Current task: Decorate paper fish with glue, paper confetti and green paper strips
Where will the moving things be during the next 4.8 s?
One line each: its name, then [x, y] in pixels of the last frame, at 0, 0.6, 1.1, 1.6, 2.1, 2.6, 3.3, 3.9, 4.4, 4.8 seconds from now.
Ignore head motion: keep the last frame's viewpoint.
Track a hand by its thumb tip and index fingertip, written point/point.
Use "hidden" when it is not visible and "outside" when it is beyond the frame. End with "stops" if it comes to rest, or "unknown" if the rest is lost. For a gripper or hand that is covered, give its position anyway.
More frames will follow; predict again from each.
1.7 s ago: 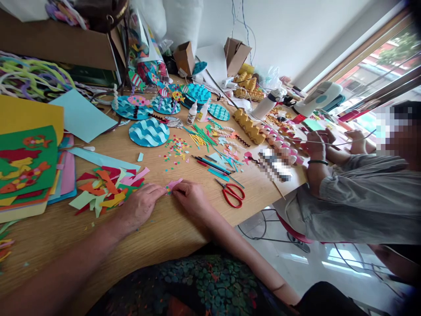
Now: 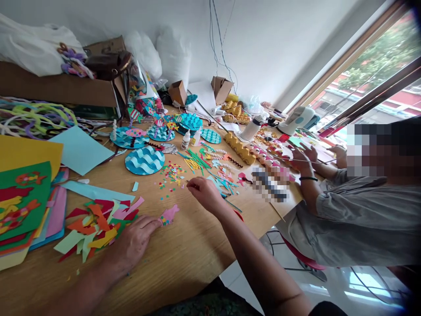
green paper confetti dot: hidden hidden hidden [161, 190] [160, 202] [162, 207] [163, 208] [166, 218] hidden hidden
left hand: [146, 229]/[163, 225] [148, 229]/[164, 227] [149, 228]/[164, 227] [150, 209]/[153, 203] [158, 204]/[160, 207] [162, 209]/[162, 212] [164, 212]/[165, 215] [155, 224]/[163, 225] stops
right hand: [190, 188]/[185, 189] [172, 161]/[170, 161] [173, 161]/[171, 162] [162, 191]/[166, 192] [163, 203]/[163, 205] [168, 207]/[165, 211] [169, 210]/[166, 214] [170, 217]/[167, 219] stops

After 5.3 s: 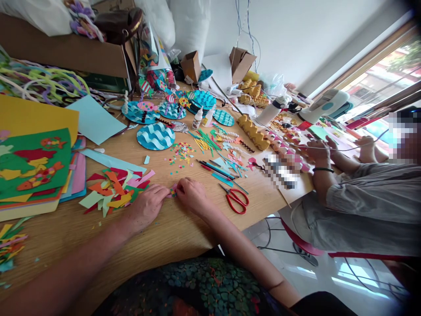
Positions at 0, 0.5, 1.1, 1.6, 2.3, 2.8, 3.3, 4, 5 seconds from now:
right hand: [178, 188]/[178, 190] [180, 187]/[177, 190] [179, 187]/[175, 189] [178, 188]/[175, 190] [179, 189]/[174, 191] [193, 176]/[189, 178] [181, 173]/[177, 175] [194, 167]/[191, 168] [187, 165]/[183, 166]

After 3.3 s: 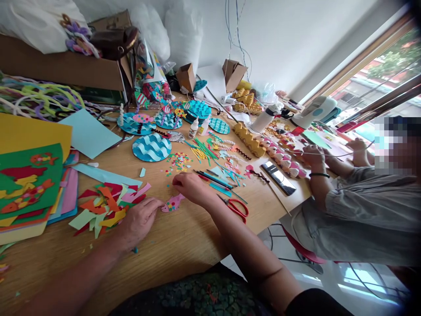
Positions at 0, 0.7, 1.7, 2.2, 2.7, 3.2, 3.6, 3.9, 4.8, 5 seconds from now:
yellow paper confetti dot: hidden hidden hidden hidden hidden hidden hidden [180, 162] [166, 189] [166, 189]
left hand: [155, 207]/[166, 207] [156, 207]/[166, 207] [156, 206]/[166, 208] [156, 206]/[166, 208] [156, 207]/[167, 208] [155, 207]/[167, 207] [155, 208]/[166, 207] [154, 208]/[166, 207] [165, 191]/[167, 195] [166, 191]/[166, 195]
right hand: [178, 185]/[174, 187] [191, 178]/[188, 179] [184, 176]/[180, 177] [183, 176]/[181, 177] [184, 176]/[182, 177] [187, 173]/[183, 173] [183, 165]/[180, 165] [182, 165]/[180, 166] [167, 191]/[169, 192] [168, 190]/[170, 191]

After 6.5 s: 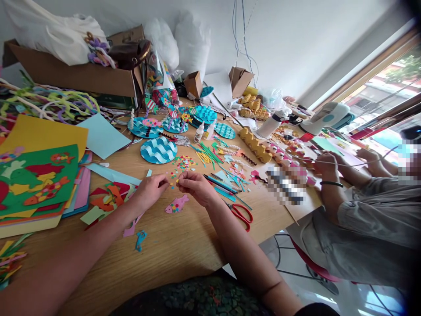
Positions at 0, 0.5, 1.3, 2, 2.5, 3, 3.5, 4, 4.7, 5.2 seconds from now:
yellow paper confetti dot: [178, 183] [176, 184] [183, 180] [177, 185] [178, 183] [181, 190] [174, 204] [175, 205] hidden hidden
left hand: [171, 184]/[170, 187] [175, 184]/[177, 185] [183, 184]/[184, 182] [177, 185]/[179, 186] [178, 187]/[179, 186] [172, 187]/[174, 189] [167, 202]/[170, 206] [169, 207]/[169, 209] stops
right hand: [179, 182]/[180, 182] [178, 184]/[178, 184] [188, 181]/[187, 181] [179, 186]/[180, 186] [180, 183]/[181, 184] [183, 190]/[181, 192] [178, 202]/[175, 204] stops

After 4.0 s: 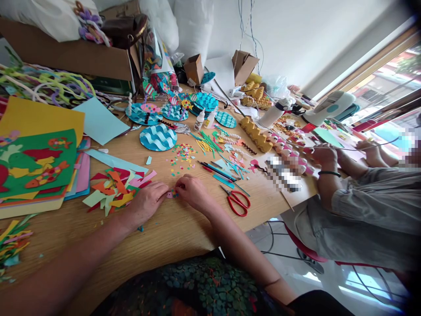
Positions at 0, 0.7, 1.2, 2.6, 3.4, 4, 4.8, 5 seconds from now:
left hand: [169, 192]/[170, 195] [167, 192]/[170, 195] [167, 191]/[170, 195] [167, 194]/[173, 197] [167, 194]/[172, 197] [160, 192]/[170, 195] stops
right hand: [178, 188]/[175, 189] [178, 188]/[176, 190] [179, 188]/[177, 189] [179, 188]/[174, 191] [181, 186]/[177, 189] [188, 173]/[182, 173] [184, 168]/[182, 170] [184, 168]/[183, 169]

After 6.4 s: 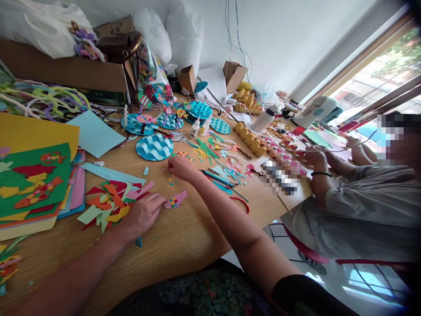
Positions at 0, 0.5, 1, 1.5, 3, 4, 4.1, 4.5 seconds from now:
orange paper confetti dot: [168, 169] [170, 181] [171, 185] [173, 190] [176, 199] stops
left hand: [161, 203]/[169, 204] [163, 193]/[165, 188] [169, 189]/[169, 192] [172, 193]/[172, 196] [163, 203]/[169, 206] stops
right hand: [172, 169]/[169, 170] [170, 179]/[172, 181] [173, 187]/[173, 189] [176, 190]/[175, 193] [179, 196]/[179, 198] [179, 195]/[177, 198] [179, 194]/[177, 198] [182, 192]/[178, 196]

